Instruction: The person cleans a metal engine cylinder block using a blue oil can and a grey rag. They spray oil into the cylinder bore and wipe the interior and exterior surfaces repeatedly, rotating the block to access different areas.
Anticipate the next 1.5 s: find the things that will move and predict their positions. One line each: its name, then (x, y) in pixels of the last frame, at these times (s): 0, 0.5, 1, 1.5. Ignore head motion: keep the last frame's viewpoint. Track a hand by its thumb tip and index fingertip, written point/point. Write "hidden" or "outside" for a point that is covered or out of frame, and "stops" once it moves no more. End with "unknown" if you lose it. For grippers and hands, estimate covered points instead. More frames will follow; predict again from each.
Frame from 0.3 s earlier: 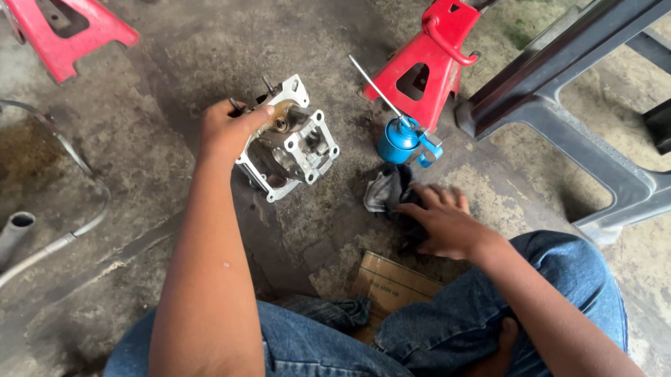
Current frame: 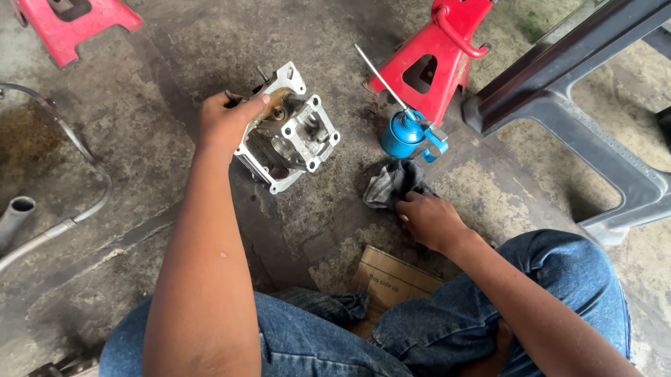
dark grey rag: (394, 188) (358, 203) (303, 203) (311, 191)
left hand: (265, 98)/(260, 99) (272, 107)/(253, 113) (273, 107)/(252, 111) (276, 109)/(256, 120)
right hand: (404, 222)/(403, 215) (375, 172)/(382, 171) (339, 165)/(331, 151) (332, 152)/(328, 145)

